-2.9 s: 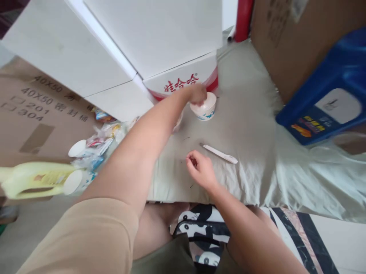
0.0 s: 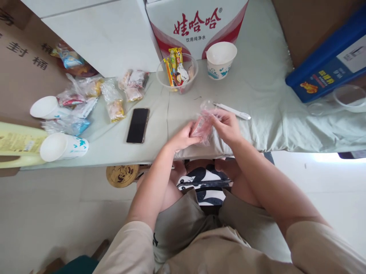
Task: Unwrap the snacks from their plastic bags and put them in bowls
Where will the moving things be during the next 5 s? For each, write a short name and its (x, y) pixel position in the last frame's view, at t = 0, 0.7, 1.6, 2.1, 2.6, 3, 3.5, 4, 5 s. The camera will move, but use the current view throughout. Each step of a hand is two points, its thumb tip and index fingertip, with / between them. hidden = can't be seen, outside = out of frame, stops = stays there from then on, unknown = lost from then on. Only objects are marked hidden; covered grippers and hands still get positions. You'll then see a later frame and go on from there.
clear plastic bag: (203, 124) (190, 113) (184, 113) (186, 114) (189, 115) (183, 120) (187, 123) (187, 130) (181, 131)
pink snack packets: (202, 126) (190, 114) (183, 112) (185, 113) (188, 114) (183, 119) (191, 124) (192, 124) (226, 103)
white utility knife: (234, 112) (234, 112) (230, 109) (195, 119) (219, 110) (229, 113) stops
left hand: (205, 140)/(203, 120) (195, 122)/(179, 103) (187, 116)/(174, 106) unknown
right hand: (208, 115)/(202, 112) (196, 127)/(188, 120) (232, 113)/(230, 110) (195, 124)/(196, 133) (222, 114)/(220, 112) (203, 131)/(200, 115) (213, 125)/(207, 116) (201, 143)/(196, 140) (216, 105)/(218, 97)

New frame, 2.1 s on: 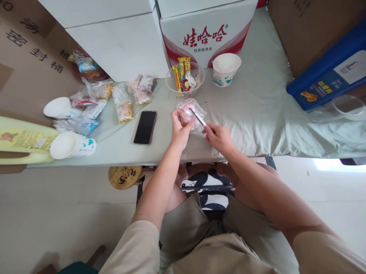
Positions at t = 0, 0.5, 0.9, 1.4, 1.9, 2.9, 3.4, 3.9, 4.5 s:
clear plastic bag: (194, 117) (196, 118) (190, 123) (194, 126) (194, 132) (188, 133) (183, 131) (182, 133) (186, 132)
pink snack packets: (192, 116) (195, 117) (190, 122) (197, 127) (198, 127) (231, 108) (172, 73) (179, 85) (179, 83)
white utility knife: (201, 122) (224, 114) (233, 117) stops
right hand: (202, 126)/(202, 136) (228, 118)/(225, 117) (209, 133)/(207, 119) (219, 128)/(214, 119) (207, 145)/(201, 142) (224, 109)/(225, 101) (173, 78)/(175, 69) (169, 82)/(169, 80) (208, 163)/(198, 151)

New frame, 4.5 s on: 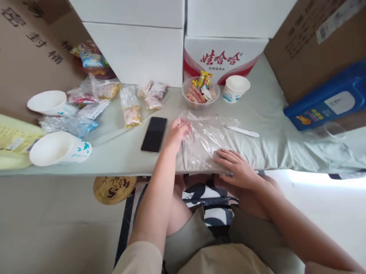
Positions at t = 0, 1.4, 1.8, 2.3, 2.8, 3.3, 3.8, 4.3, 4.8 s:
clear plastic bag: (203, 142) (229, 145) (231, 141) (226, 144) (228, 148) (231, 149) (225, 156) (222, 139) (221, 138)
left hand: (188, 124)/(184, 122) (197, 135)/(195, 138) (206, 137)/(200, 142) (203, 134)/(198, 143) (204, 143)/(200, 147) (204, 148)/(210, 137) (207, 149)/(209, 138) (197, 129)/(197, 128) (209, 136)/(206, 134)
right hand: (222, 175)/(213, 161) (264, 148)/(253, 150) (267, 137)/(254, 143) (258, 139)/(251, 142) (259, 143)/(253, 146) (256, 153)/(254, 137) (235, 156)/(230, 133) (232, 144)/(232, 145) (233, 141)/(229, 135)

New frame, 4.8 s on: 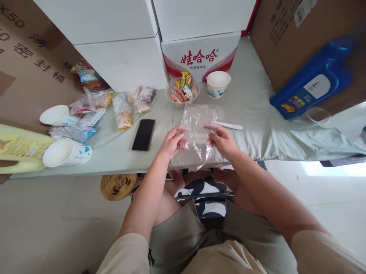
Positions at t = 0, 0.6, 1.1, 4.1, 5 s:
clear plastic bag: (198, 135) (197, 144) (198, 131) hidden hidden
clear plastic bag: (142, 106) (142, 106) (142, 106) (138, 106) (192, 120)
yellow snack packet: (142, 107) (142, 107) (142, 107) (138, 107) (191, 118)
left hand: (186, 133)/(185, 132) (191, 136)/(185, 133) (194, 133)/(192, 129) unknown
right hand: (208, 136)/(205, 131) (209, 131)/(211, 120) (205, 132)/(207, 131) (141, 113)/(139, 114) (206, 137)/(196, 135)

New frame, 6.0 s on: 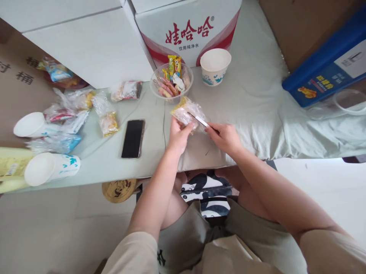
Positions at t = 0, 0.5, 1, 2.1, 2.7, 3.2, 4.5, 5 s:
clear plastic bag: (188, 113) (200, 128) (203, 136) (199, 137) (198, 138) (201, 134) (189, 143) (190, 141)
yellow snack packet: (185, 112) (197, 128) (204, 139) (206, 132) (203, 133) (204, 129) (147, 62) (150, 75)
white utility knife: (204, 123) (225, 115) (233, 118) stops
left hand: (195, 121)/(184, 112) (201, 132)/(190, 120) (196, 130)/(192, 121) (170, 133)/(170, 136) (183, 140)/(176, 129) (199, 144)/(197, 142) (177, 128)/(178, 130) (178, 126)/(180, 129)
right hand: (206, 128)/(204, 133) (227, 118)/(225, 115) (209, 141)/(205, 127) (223, 151)/(213, 149) (210, 149)/(209, 147) (203, 149)/(205, 135) (153, 59)/(149, 55) (153, 70)/(146, 70)

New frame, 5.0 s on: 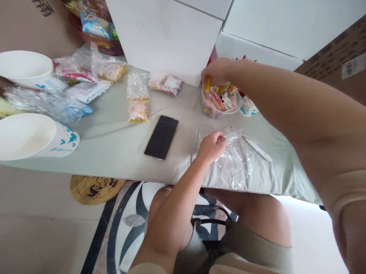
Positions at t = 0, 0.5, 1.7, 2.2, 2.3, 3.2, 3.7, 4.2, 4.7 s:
clear plastic bag: (233, 158) (232, 158) (235, 158) (248, 159) (243, 164) (234, 171) (235, 177) (235, 183) (243, 155)
yellow snack packet: (207, 83) hidden (218, 86) stops
left hand: (223, 139)/(225, 143) (223, 138)/(225, 142) (237, 194)/(243, 178) (218, 156)/(216, 157) (218, 152)/(213, 149) (209, 154)/(208, 158) (217, 162)/(211, 154) (243, 175)/(231, 164) (242, 152)/(235, 151)

